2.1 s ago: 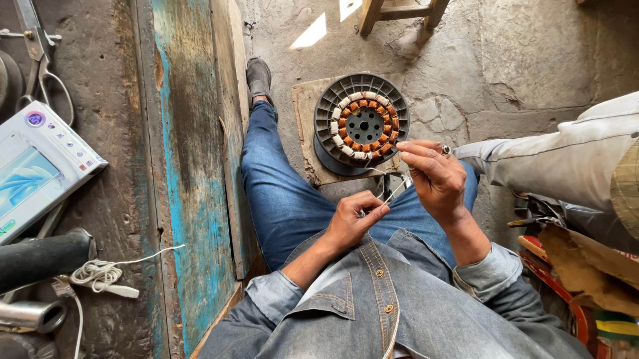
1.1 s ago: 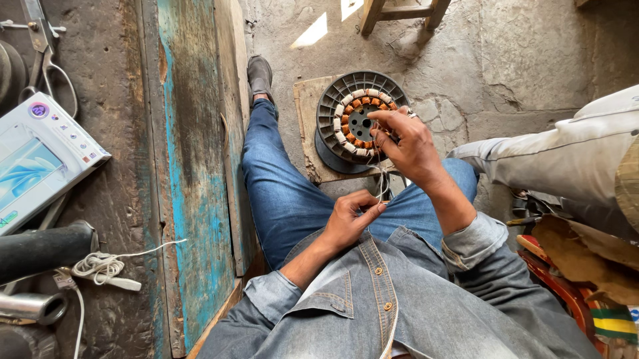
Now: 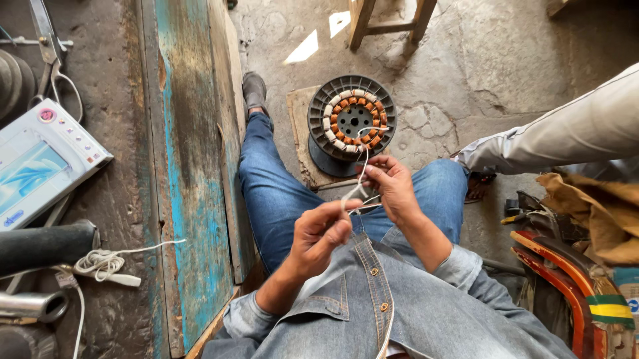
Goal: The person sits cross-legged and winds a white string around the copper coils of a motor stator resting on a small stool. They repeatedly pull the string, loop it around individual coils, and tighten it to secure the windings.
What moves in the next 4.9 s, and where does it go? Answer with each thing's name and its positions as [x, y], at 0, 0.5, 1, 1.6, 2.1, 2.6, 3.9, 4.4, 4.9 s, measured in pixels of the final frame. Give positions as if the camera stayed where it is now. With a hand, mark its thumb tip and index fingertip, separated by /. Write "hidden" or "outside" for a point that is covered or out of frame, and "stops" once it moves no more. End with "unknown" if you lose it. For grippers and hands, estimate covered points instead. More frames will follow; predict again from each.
white lacing string: [361, 177] [317, 158] [293, 145] [296, 124] [290, 127] [386, 166] [375, 164] [395, 174] [367, 162]
left hand: [346, 225]/[357, 203] [293, 183]/[279, 140] [263, 164]/[239, 116] [290, 154]/[267, 106] [282, 148]/[257, 102] [361, 116]/[348, 56] [380, 15]/[394, 16] [354, 107]/[354, 83] [347, 137]/[331, 96]
right hand: [370, 168]/[369, 162] [368, 181]/[363, 171] [358, 183]/[353, 176] [354, 183]/[353, 181] [357, 189]/[357, 193] [475, 216]/[479, 218] [420, 200]/[417, 203] [484, 231]/[499, 224] [364, 187]/[371, 164]

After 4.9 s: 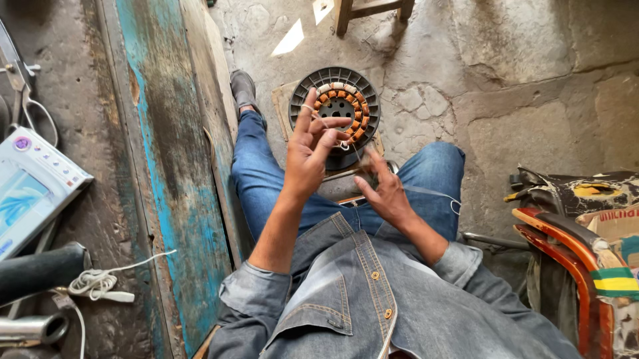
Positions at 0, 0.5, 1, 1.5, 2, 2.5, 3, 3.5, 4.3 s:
white lacing string: [357, 155] [375, 160] [372, 156] [362, 149] [360, 160] [366, 180] [364, 176] [373, 178] [365, 173]
left hand: [333, 132]/[313, 92] [335, 121]/[327, 114] [322, 130]/[320, 121] [352, 152]/[352, 139] [350, 154]/[351, 142] [366, 146]/[356, 123] [348, 147]/[354, 132] [351, 148]/[352, 131] [351, 146]/[347, 136]
right hand: [358, 179]/[363, 156] [412, 190]/[404, 188] [401, 186]/[413, 168] [354, 169]/[364, 153] [364, 180]/[357, 175] [371, 198]/[365, 191] [374, 201]/[369, 194] [389, 203]/[385, 195] [387, 204]/[388, 216]

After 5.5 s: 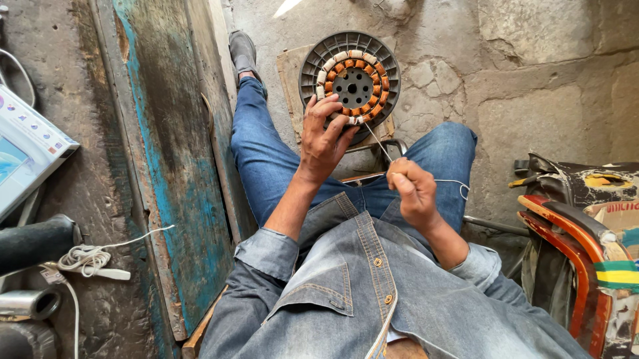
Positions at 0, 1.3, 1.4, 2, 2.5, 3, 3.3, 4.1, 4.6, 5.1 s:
white lacing string: [381, 147] [382, 162] [390, 155] [380, 163] [372, 174] [367, 169] [393, 158] [386, 159] [401, 135] [387, 141]
left hand: [356, 129]/[349, 119] [343, 143]/[340, 132] [339, 156]/[334, 146] [386, 198]/[387, 176] [385, 202]/[384, 188] [340, 162]/[335, 163] [356, 179]/[359, 146] [355, 154]/[361, 150] [446, 207]/[464, 182] unknown
right hand: [397, 175]/[395, 184] [395, 177]/[394, 178] [396, 176]/[396, 171] [380, 197]/[373, 186] [386, 200]/[383, 190] [398, 185]/[398, 178] [400, 174]/[403, 172] [404, 177]/[410, 179] [395, 176]/[398, 172] [399, 157]/[404, 157]

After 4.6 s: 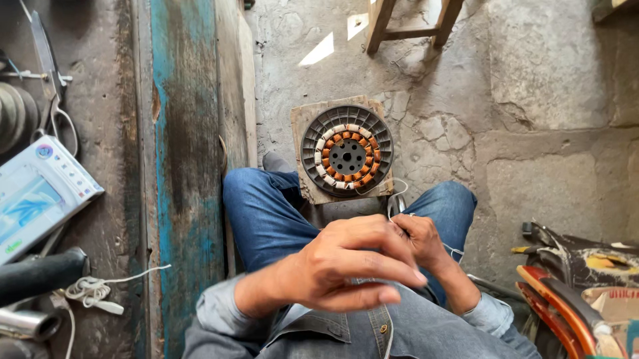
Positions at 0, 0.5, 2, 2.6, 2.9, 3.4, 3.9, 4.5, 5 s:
white lacing string: [397, 193] [383, 197] [384, 215] [364, 212] [366, 217] [380, 216] [376, 240] [378, 228] [384, 217]
left hand: [402, 299]/[419, 279] outside [355, 241]/[345, 206] [301, 199]/[301, 216] [311, 216]/[302, 213] [360, 227]/[364, 208] [347, 241]/[357, 236] [358, 231]/[363, 227] [363, 222]/[370, 223]
right hand: [388, 232]/[392, 229] [393, 214]/[399, 215] [417, 244]/[424, 241] [448, 228]/[448, 225] [454, 208]/[454, 203] [391, 223]/[387, 217] [390, 258]/[384, 254] [393, 226]/[401, 208] [372, 219]/[369, 207]

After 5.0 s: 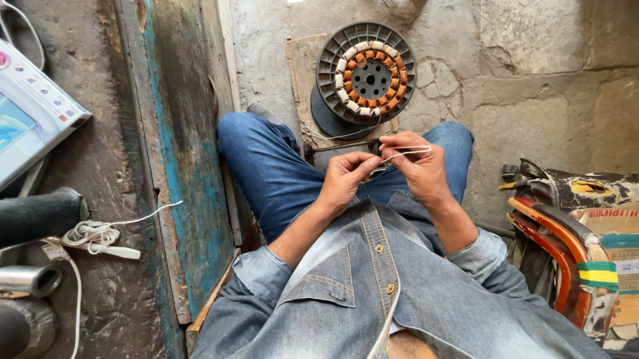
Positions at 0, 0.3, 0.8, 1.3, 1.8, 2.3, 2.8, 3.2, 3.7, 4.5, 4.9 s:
white lacing string: [397, 154] [402, 163] [413, 146] [407, 138] [394, 134] [374, 123] [392, 114] [389, 112] [382, 109] [375, 110] [371, 110]
left hand: [375, 161]/[380, 162] [381, 160]/[385, 163] [385, 140]/[378, 127] [373, 145]/[372, 147] [367, 144]/[366, 147] [358, 142]/[359, 144] [370, 134]/[360, 122] [375, 125]/[368, 130] [375, 133]/[370, 128] [358, 311]/[376, 302] [380, 132]/[376, 137]
right hand: [387, 155]/[383, 143] [389, 153]/[390, 146] [405, 109]/[406, 106] [398, 98]/[395, 97] [394, 94]/[390, 89] [384, 103]/[383, 97] [380, 99]/[380, 91] [382, 98]/[381, 84] [402, 117]/[404, 110] [380, 121]/[375, 125] [375, 124]/[373, 128]

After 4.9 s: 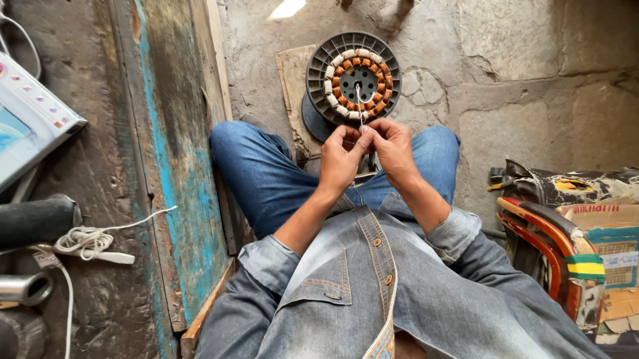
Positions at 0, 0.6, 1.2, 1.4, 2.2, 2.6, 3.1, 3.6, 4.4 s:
white lacing string: [360, 115] [352, 110] [365, 112] [373, 120] [356, 118] [366, 119] [366, 110] [389, 130] [397, 136]
left hand: [370, 136]/[366, 141] [343, 130]/[347, 124] [302, 101]/[291, 54] [301, 100]/[280, 49] [327, 104]/[315, 110] [332, 122]/[336, 129] [298, 105]/[304, 115] [387, 66]/[391, 17] [420, 48]/[421, 5]
right hand: [365, 129]/[363, 133] [373, 138]/[373, 141] [422, 166]/[419, 171] [463, 180]/[467, 180] [378, 132]/[380, 118] [386, 140]/[381, 141] [415, 149]/[410, 151] [439, 165]/[437, 168] [449, 167]/[450, 167]

